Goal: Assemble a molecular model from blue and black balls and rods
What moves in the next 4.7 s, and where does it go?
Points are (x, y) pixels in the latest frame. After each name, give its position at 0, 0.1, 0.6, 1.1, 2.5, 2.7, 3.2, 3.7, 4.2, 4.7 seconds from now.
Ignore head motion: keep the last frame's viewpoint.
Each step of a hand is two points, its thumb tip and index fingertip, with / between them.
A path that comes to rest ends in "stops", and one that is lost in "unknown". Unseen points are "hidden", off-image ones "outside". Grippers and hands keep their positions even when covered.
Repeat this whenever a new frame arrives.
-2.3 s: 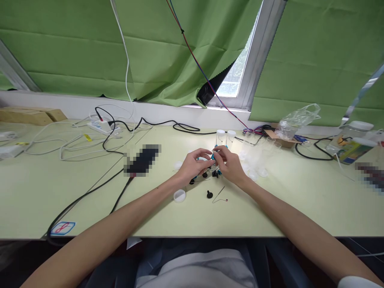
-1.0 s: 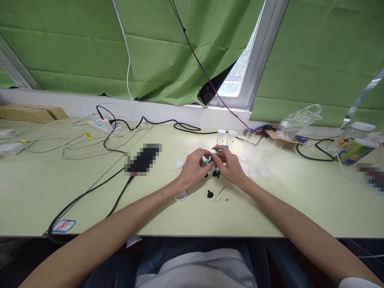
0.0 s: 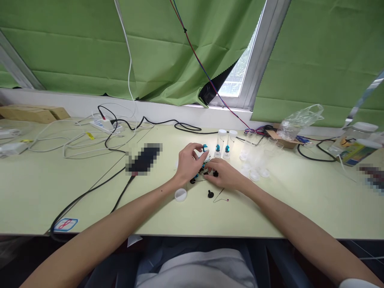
blue ball piece: (205, 148) (205, 148) (205, 148) (205, 148) (195, 140) (198, 140) (210, 150) (209, 151) (210, 154) (210, 155)
thin dark rod: hidden hidden hidden hidden (205, 161) (208, 154) (220, 146) (220, 149) stops
left hand: (208, 151)/(204, 149) (208, 152)/(205, 149) (208, 152)/(205, 149) (208, 152)/(205, 149) (201, 143)/(195, 142) (203, 144)/(198, 143) (213, 156)/(210, 152) (211, 157)/(210, 153) (210, 160)/(210, 156) (210, 160)/(210, 156)
right hand: (206, 176)/(206, 174) (206, 176)/(206, 175) (211, 174)/(208, 174) (210, 175)/(207, 176) (211, 164)/(211, 167) (215, 158)/(215, 161) (224, 147)/(222, 148) (226, 146)/(224, 144) stops

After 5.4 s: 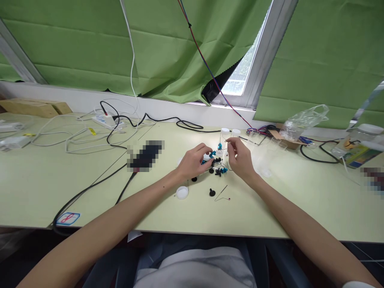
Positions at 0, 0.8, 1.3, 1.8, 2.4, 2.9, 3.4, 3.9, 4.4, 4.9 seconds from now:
blue ball piece: (213, 154) (214, 158) (216, 160) (216, 160) (215, 158) (209, 147) stops
thin dark rod: (223, 150) (222, 153) (222, 154) (220, 154) (218, 150) (211, 138) stops
left hand: (212, 159)/(213, 155) (213, 162)/(215, 159) (214, 164)/(216, 161) (215, 164)/(216, 161) (214, 162)/(216, 159) (210, 152)/(209, 148) stops
right hand: (229, 145)/(226, 143) (229, 145)/(226, 143) (226, 147)/(223, 145) (223, 149)/(220, 146) (223, 149)/(220, 138) (228, 145)/(223, 149) (222, 155)/(206, 168) (228, 151)/(209, 168) (229, 152)/(212, 164) (226, 153)/(218, 162)

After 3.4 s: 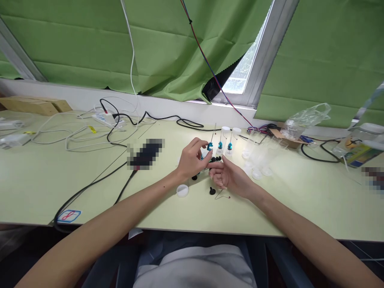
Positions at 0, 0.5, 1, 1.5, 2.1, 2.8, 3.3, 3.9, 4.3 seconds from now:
right hand: (222, 153)/(207, 167) (228, 149)/(209, 166) (230, 150)/(213, 163) (227, 152)/(218, 161) (223, 159)/(226, 167) (224, 166)/(220, 163) (227, 166)/(222, 165) (224, 165)/(223, 167) (224, 164)/(224, 167)

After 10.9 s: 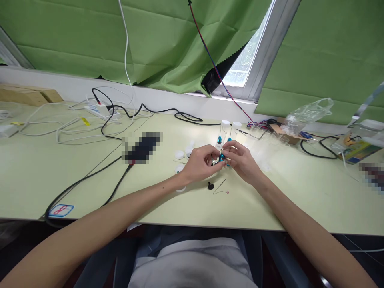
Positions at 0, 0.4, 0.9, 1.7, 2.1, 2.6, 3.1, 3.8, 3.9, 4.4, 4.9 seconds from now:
blue ball piece: (222, 158) (222, 158) (222, 158) (222, 157) (222, 157) (222, 157) (222, 157) (221, 157) (221, 154) (218, 150) (218, 150)
left hand: (225, 163)/(221, 160) (224, 163)/(222, 159) (225, 164)/(222, 160) (224, 163)/(222, 159) (224, 163)/(222, 159) (224, 163)/(221, 159) (225, 163)/(222, 159) (224, 162)/(220, 159) (224, 160)/(219, 157) (221, 156)/(217, 152) (222, 156)/(217, 153)
right hand: (223, 152)/(225, 149) (224, 151)/(227, 150) (224, 151)/(228, 151) (223, 152)/(228, 152) (224, 152)/(227, 152) (223, 151)/(227, 152) (224, 150)/(227, 151) (225, 147)/(228, 149) (227, 145)/(231, 148) (224, 158)/(219, 157) (222, 160)/(221, 161)

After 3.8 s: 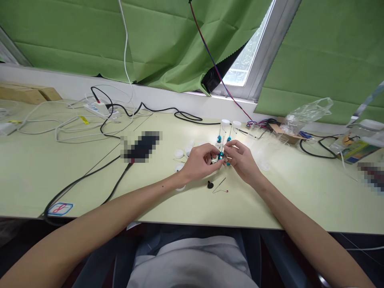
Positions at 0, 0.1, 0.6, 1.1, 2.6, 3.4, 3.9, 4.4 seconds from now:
blue ball piece: (221, 156) (220, 154) (217, 149) (218, 149) (214, 148) (214, 149) stops
thin dark rod: (223, 142) (222, 142) (217, 138) (218, 138) (214, 138) (215, 139) stops
left hand: (224, 161)/(220, 158) (223, 159)/(219, 156) (221, 155)/(216, 151) (221, 155)/(217, 152) (216, 153)/(213, 150) stops
right hand: (224, 146)/(228, 148) (227, 144)/(231, 147) (224, 157)/(219, 156) (222, 159)/(220, 160) (226, 153)/(226, 148) (225, 154)/(224, 149) stops

